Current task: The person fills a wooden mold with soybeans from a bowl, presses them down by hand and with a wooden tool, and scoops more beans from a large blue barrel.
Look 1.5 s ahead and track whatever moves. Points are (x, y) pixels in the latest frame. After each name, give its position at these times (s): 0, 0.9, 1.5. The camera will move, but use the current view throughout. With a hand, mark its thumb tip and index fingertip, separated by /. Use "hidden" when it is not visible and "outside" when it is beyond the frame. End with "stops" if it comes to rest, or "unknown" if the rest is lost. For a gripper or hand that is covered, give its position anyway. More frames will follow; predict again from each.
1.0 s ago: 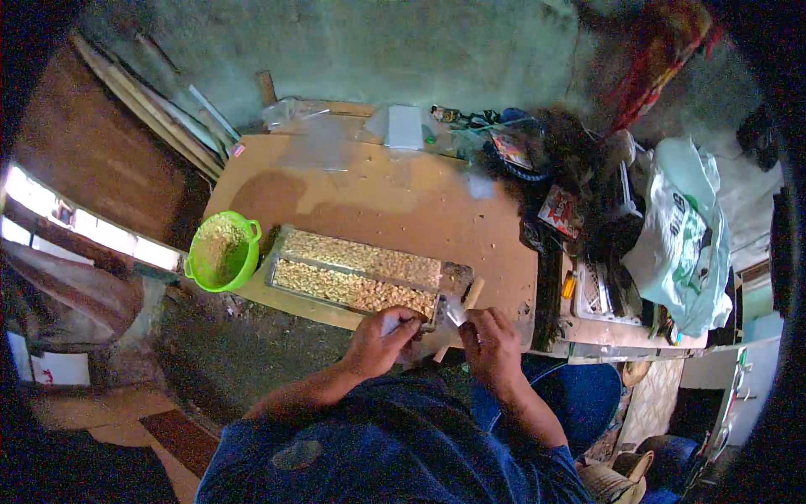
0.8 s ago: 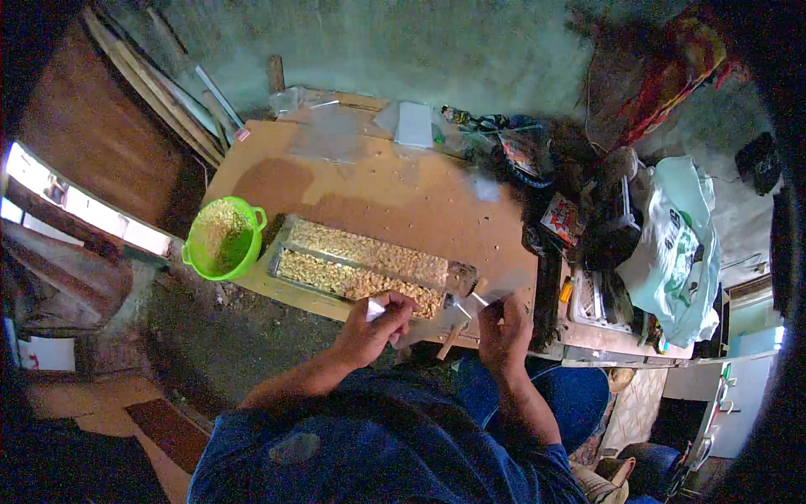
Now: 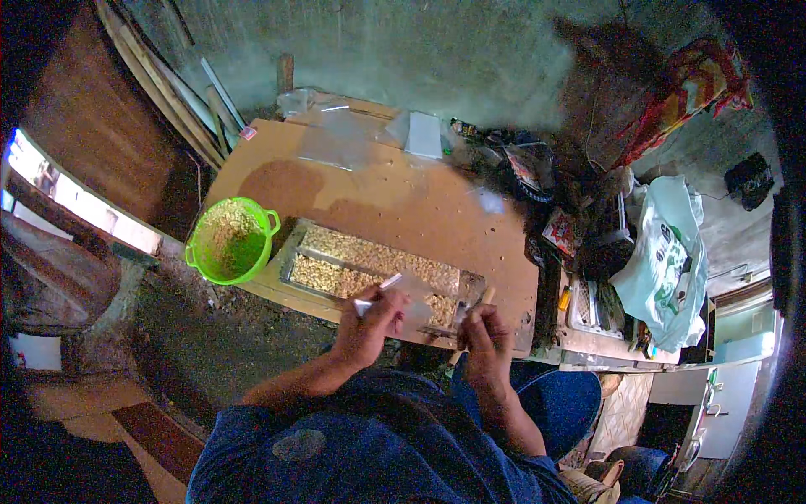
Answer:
small clear plastic sheet: (407, 299) (414, 205) (409, 194)
left hand: (396, 296)/(401, 302) (422, 177)/(413, 176) (434, 352)/(445, 332)
right hand: (473, 313)/(469, 319) (586, 397)/(588, 394) (427, 371)/(425, 358)

